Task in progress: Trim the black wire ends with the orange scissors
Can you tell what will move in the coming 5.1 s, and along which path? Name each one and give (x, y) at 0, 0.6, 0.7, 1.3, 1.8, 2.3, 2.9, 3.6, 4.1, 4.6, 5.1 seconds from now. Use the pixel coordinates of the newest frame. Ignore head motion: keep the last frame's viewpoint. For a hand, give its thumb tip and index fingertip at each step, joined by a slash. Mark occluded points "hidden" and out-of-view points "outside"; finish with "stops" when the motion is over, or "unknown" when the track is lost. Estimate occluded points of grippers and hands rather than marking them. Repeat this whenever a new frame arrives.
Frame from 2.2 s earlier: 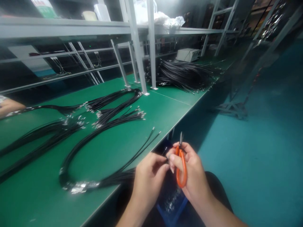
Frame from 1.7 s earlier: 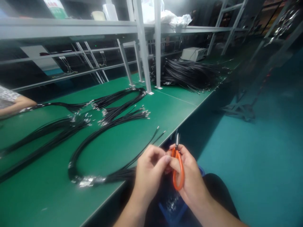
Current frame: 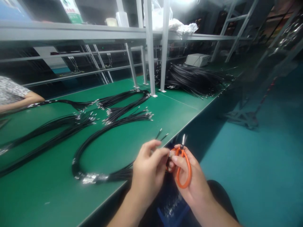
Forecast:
orange-handled scissors: (183, 163) (184, 158) (182, 159) (177, 165) (179, 168) (182, 183) (182, 184) (182, 183) (181, 185) (183, 158) (184, 163)
black wire bundle with white labels: (77, 173) (81, 170) (82, 169) (81, 169) (82, 168) (86, 168) (87, 166) (86, 166) (86, 166) (89, 164) (86, 165)
left hand: (162, 156)/(168, 153) (167, 160)/(169, 160) (168, 161)/(169, 160) (166, 158)/(165, 161) (162, 157)/(163, 156) (163, 158)/(165, 157) (165, 158)/(166, 159) (166, 158)/(166, 158) (167, 157)/(167, 157) (172, 161)/(174, 164) (170, 159)/(171, 161)
right hand: (173, 155)/(177, 149) (173, 148)/(178, 144) (171, 148)/(178, 143) (170, 154)/(175, 148) (174, 166)/(176, 155) (162, 172)/(165, 169) (164, 170)/(167, 172) (164, 174)/(170, 173) (168, 181)/(171, 177) (175, 151)/(182, 145) (175, 156)/(182, 148)

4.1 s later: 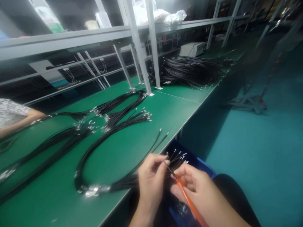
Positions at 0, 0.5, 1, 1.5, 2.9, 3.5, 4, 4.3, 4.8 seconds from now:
orange-handled scissors: (185, 192) (185, 161) (186, 166) (192, 164) (194, 180) (201, 189) (199, 166) (204, 156) (198, 162)
black wire bundle with white labels: (80, 184) (82, 182) (79, 184) (78, 186) (75, 188) (75, 187) (73, 191) (73, 190) (71, 194)
left hand: (167, 161)/(168, 161) (173, 165)/(176, 167) (171, 163)/(172, 165) (173, 164)/(176, 167) (170, 163)/(167, 167) (169, 161)/(169, 165) (162, 149)/(164, 149) (167, 142)/(168, 142) (175, 165)/(179, 165)
right hand: (170, 188)/(174, 183) (175, 154)/(181, 146) (175, 159)/(182, 150) (180, 155)/(185, 148) (187, 177)/(177, 176) (181, 190)/(183, 181) (183, 159)/(185, 152) (187, 150)/(190, 143) (185, 154)/(192, 145)

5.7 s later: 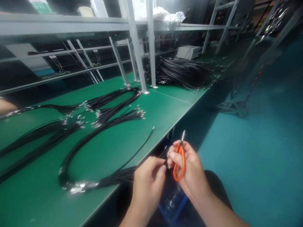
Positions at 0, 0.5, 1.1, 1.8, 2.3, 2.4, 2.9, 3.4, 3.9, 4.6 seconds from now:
orange-handled scissors: (180, 159) (173, 165) (175, 163) (172, 160) (170, 158) (170, 158) (170, 164) (166, 164) (172, 184) (171, 186)
black wire bundle with white labels: (65, 180) (58, 185) (50, 189) (48, 189) (46, 190) (47, 191) (47, 190) (48, 189) (51, 188) (59, 184)
left hand: (163, 166)/(168, 167) (164, 159)/(162, 161) (159, 157)/(158, 161) (155, 163)/(158, 160) (157, 164)/(157, 166) (157, 164)/(157, 167) (156, 162)/(154, 164) (157, 163)/(155, 163) (149, 157)/(149, 158) (155, 158)/(155, 159)
right hand: (170, 152)/(175, 146) (163, 157)/(169, 150) (165, 156)/(168, 150) (163, 153)/(166, 147) (158, 149)/(166, 143) (156, 149)/(165, 143) (159, 155)/(165, 147) (158, 160)/(158, 153) (157, 181)/(160, 165) (151, 177)/(155, 172)

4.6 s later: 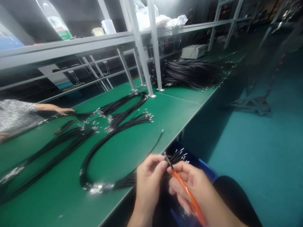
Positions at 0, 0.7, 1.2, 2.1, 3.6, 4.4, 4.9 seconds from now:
orange-handled scissors: (186, 189) (188, 192) (187, 189) (192, 188) (193, 158) (187, 166) (183, 167)
left hand: (167, 161)/(167, 161) (166, 160)/(166, 160) (167, 161)/(168, 162) (166, 163)/(170, 161) (177, 159)/(175, 164) (174, 164)/(174, 165) (165, 158)/(167, 163)
right hand: (164, 179)/(167, 174) (167, 184)/(172, 180) (165, 177)/(171, 176) (171, 179)/(176, 180) (181, 151)/(187, 143) (175, 158)/(179, 152) (172, 161)/(176, 153)

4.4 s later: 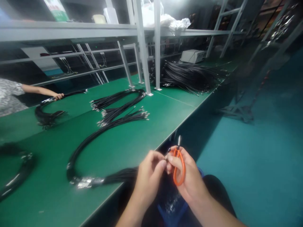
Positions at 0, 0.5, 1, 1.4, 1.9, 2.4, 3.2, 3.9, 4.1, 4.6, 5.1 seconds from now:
orange-handled scissors: (178, 163) (175, 164) (175, 163) (172, 162) (172, 161) (176, 162) (169, 165) (175, 187) (175, 187) (177, 185) (174, 189)
black wire bundle with white labels: (72, 175) (70, 177) (67, 179) (65, 180) (65, 180) (67, 179) (66, 180) (70, 177) (72, 176) stops
left hand: (166, 161)/(167, 162) (159, 154)/(160, 160) (155, 158)/(158, 152) (156, 162)/(159, 158) (158, 163)/(159, 165) (159, 162)/(156, 164) (157, 163)/(157, 164) (157, 161)/(156, 160) (158, 162)/(157, 161) stops
right hand: (168, 156)/(172, 150) (165, 157)/(169, 151) (166, 155)/(170, 150) (163, 154)/(167, 149) (159, 152)/(167, 146) (164, 152)/(171, 146) (167, 161)/(162, 157) (155, 177)/(157, 175) (155, 174)/(157, 173) (160, 174)/(162, 176) (156, 180)/(160, 178)

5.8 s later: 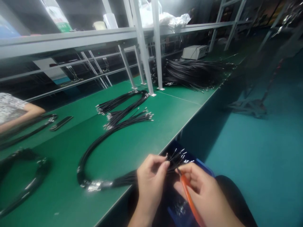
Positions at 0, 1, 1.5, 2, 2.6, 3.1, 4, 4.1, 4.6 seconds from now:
orange-handled scissors: (188, 195) (184, 166) (195, 168) (223, 157) outside (288, 161) (193, 165) (190, 160) (147, 164)
black wire bundle with white labels: (82, 179) (79, 181) (79, 184) (83, 184) (97, 190) (80, 188) hidden outside (87, 184)
left hand: (167, 163)/(167, 163) (166, 160)/(164, 162) (169, 159)/(171, 159) (126, 190)/(128, 177) (153, 161)/(155, 161) (117, 156)/(113, 156) unknown
right hand: (173, 181)/(176, 172) (171, 160)/(177, 149) (180, 157)/(182, 147) (208, 147)/(212, 137) (291, 143)/(301, 133) (279, 143)/(267, 132) (177, 155)/(176, 158) (174, 153)/(176, 154) (139, 153)/(144, 156)

